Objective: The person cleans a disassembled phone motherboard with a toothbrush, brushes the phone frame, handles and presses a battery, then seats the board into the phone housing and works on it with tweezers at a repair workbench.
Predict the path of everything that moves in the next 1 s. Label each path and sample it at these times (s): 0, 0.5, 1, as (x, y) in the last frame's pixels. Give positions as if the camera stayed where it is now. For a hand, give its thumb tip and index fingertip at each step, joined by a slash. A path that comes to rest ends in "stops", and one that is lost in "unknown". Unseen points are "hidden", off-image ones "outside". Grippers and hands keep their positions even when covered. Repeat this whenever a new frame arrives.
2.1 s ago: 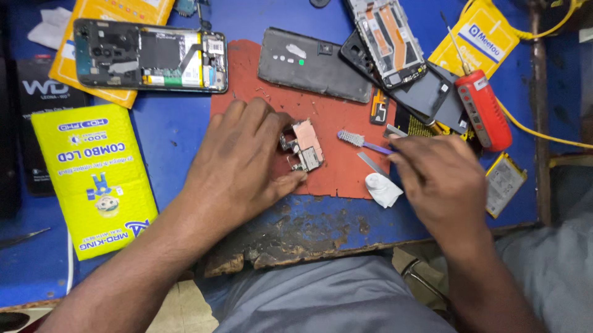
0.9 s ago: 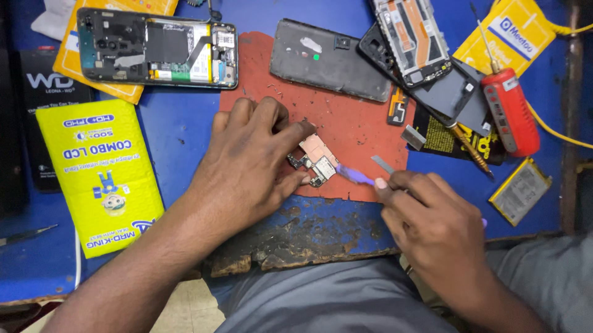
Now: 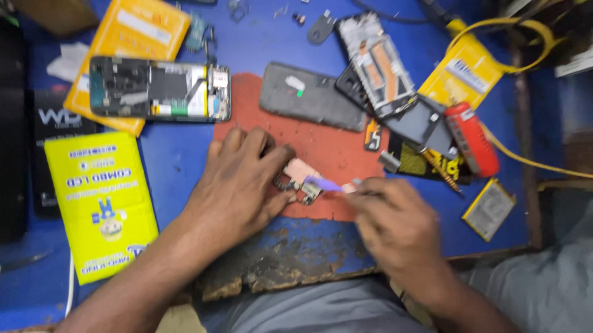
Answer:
purple toothbrush: (357, 192) (374, 194) (380, 197)
right hand: (362, 210)/(354, 194) (369, 207)/(363, 192) (383, 208)/(379, 192)

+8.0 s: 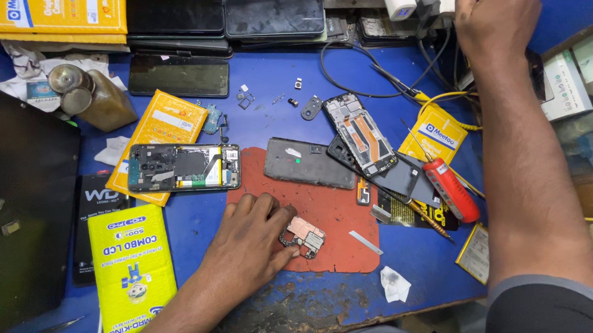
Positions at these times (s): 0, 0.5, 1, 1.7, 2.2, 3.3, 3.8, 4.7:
purple toothbrush: hidden hidden hidden (402, 223) (361, 228) (332, 201) (329, 213) (331, 200)
left hand: (295, 255)/(292, 214) (294, 254)/(292, 213) (295, 255)/(292, 213) (289, 262)/(290, 213) (293, 275)/(308, 221) (289, 256)/(308, 198) (280, 252)/(298, 190) (283, 253)/(295, 189)

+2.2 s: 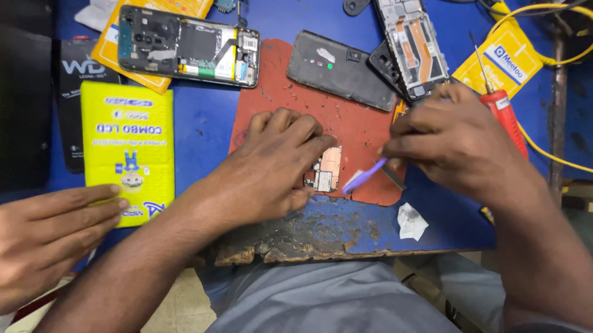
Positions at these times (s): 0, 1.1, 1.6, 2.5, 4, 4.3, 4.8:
purple toothbrush: (389, 157) (366, 119) (356, 136) (362, 120) (369, 117) (378, 137) (392, 142)
left hand: (304, 197)/(332, 140) (304, 175)/(340, 109) (295, 169)/(329, 97) (297, 172)/(326, 95) (300, 181)/(329, 100) (300, 182)/(325, 99) (299, 186)/(327, 102)
right hand: (406, 160)/(391, 151) (349, 146)/(352, 147) (355, 157)/(358, 157) (361, 133)/(354, 133) (367, 125)/(361, 126) (374, 149)/(371, 143) (378, 164)/(375, 153)

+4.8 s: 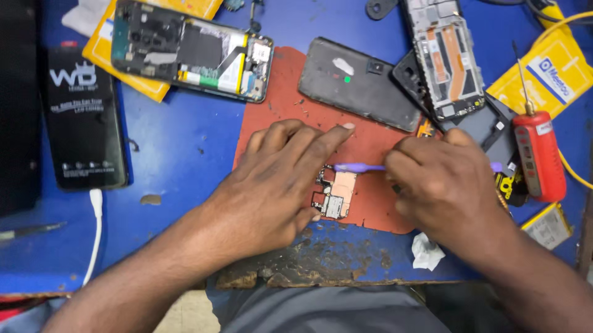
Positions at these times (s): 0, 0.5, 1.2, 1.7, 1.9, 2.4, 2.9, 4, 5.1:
purple toothbrush: (412, 167) (439, 148) (405, 151) (413, 149) (379, 174) (378, 171) (365, 181) (383, 180) (387, 169)
phone motherboard with copper shield: (335, 191) (334, 192) (334, 199) (333, 199) (333, 201) (327, 203) (324, 204) (346, 200) (341, 199)
left hand: (307, 210)/(342, 125) (312, 211)/(347, 131) (315, 209)/(361, 156) (307, 212)/(362, 154) (303, 210)/(363, 154) (303, 202)/(359, 135) (305, 202)/(357, 133) (322, 205)/(354, 149) (322, 222)/(367, 146)
right hand: (394, 189)/(392, 179) (438, 154)/(442, 150) (399, 167)/(394, 168) (395, 175)/(392, 171) (381, 199)/(372, 188) (370, 197)/(374, 191) (358, 202)/(362, 194) (394, 182)/(388, 183) (374, 195)/(366, 184)

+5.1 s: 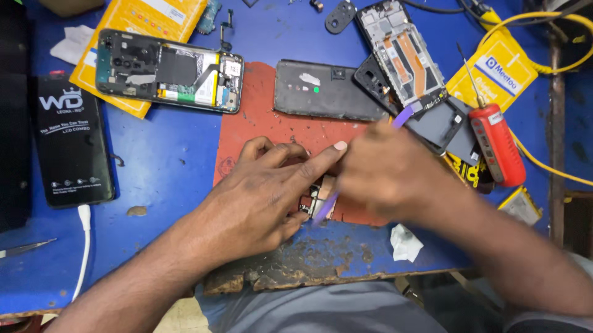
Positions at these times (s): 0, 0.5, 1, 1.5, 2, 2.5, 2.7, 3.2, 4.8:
purple toothbrush: (359, 166) (358, 170) (343, 177) (353, 173) (361, 169) (394, 144) (408, 134) (394, 125) (364, 180)
phone motherboard with copper shield: (317, 196) (317, 197) (314, 203) (316, 197) (320, 196) (322, 198) (323, 197) (315, 193) (255, 123)
left hand: (303, 221)/(335, 145) (303, 220)/(335, 141) (299, 213)/(335, 138) (298, 213)/(337, 139) (299, 216)/(338, 141) (300, 225)/(342, 150) (305, 224)/(345, 147) (311, 231)/(320, 158) (203, 111)/(274, 108)
right hand: (350, 191)/(341, 182) (352, 192)/(340, 179) (339, 189)/(344, 185) (348, 193)/(352, 183) (359, 191)/(348, 181) (397, 152)/(394, 155) (395, 135)/(406, 133) (390, 139)/(388, 118) unknown

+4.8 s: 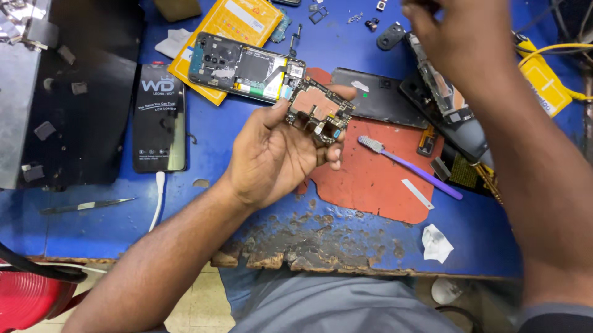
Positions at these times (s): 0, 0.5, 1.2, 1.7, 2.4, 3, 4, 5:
purple toothbrush: (410, 167) (406, 166) (470, 133) (443, 153) (483, 192) (445, 198) (422, 191) (447, 184)
phone motherboard with copper shield: (320, 112) (333, 122) (335, 119) (345, 126) (361, 186) (351, 202) (353, 201) (347, 194)
left hand: (280, 98)/(336, 101) (294, 110)/(355, 108) (299, 105)/(351, 90) (311, 128)/(353, 98) (350, 218)/(366, 155) (342, 232)/(346, 168) (345, 229)/(354, 174) (339, 220)/(320, 161)

